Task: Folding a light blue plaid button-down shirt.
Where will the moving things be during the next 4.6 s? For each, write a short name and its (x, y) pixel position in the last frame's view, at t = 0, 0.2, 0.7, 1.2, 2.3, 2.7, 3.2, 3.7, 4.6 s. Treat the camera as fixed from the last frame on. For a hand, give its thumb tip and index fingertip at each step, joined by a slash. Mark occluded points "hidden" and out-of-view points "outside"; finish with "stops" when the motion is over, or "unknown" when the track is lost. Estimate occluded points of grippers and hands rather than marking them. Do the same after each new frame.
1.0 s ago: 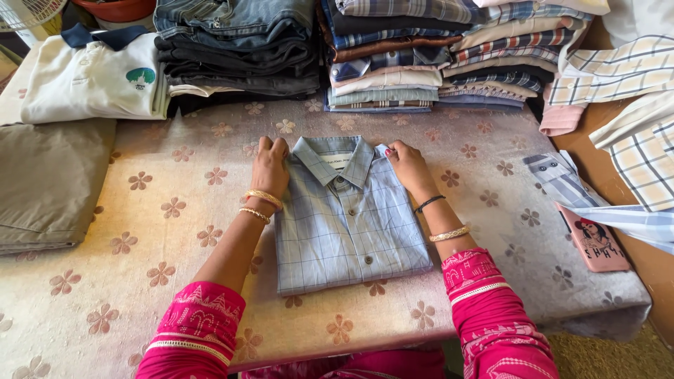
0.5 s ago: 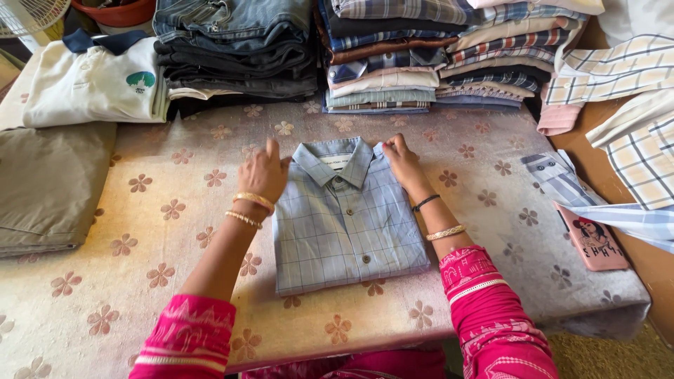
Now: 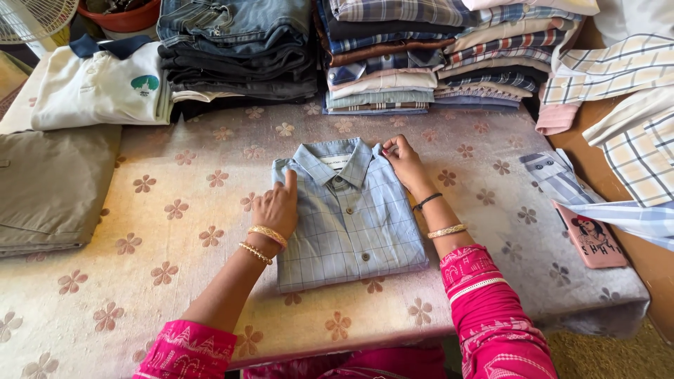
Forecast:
left hand: (285, 199)/(286, 174) (280, 196)/(279, 175) (293, 220)/(288, 200) (283, 222)/(292, 210) (272, 276)/(280, 267) (284, 272)/(285, 269) (370, 291)/(389, 258) (325, 210)/(305, 187) (300, 153)/(288, 147)
right hand: (383, 152)/(386, 148) (391, 149)/(394, 143) (410, 202)/(406, 186) (414, 232)/(416, 213) (422, 267)/(419, 251) (425, 258)/(421, 251) (377, 202)/(376, 175) (355, 161)/(361, 156) (368, 161)/(371, 146)

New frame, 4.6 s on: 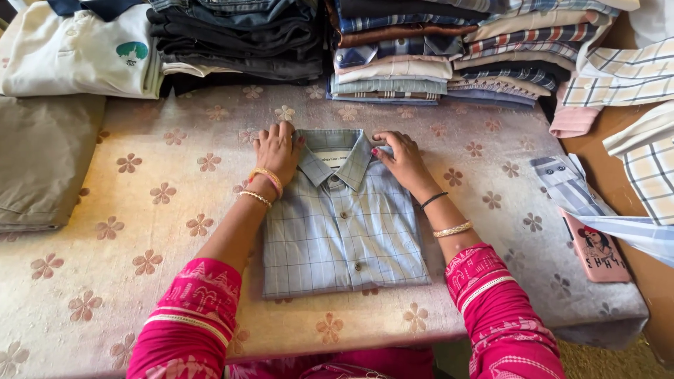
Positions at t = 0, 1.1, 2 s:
left hand: (302, 139)/(290, 132) (285, 149)/(282, 138) (398, 285)/(424, 270)
right hand: (373, 153)/(377, 137) (390, 147)/(397, 142) (403, 145)/(399, 139)

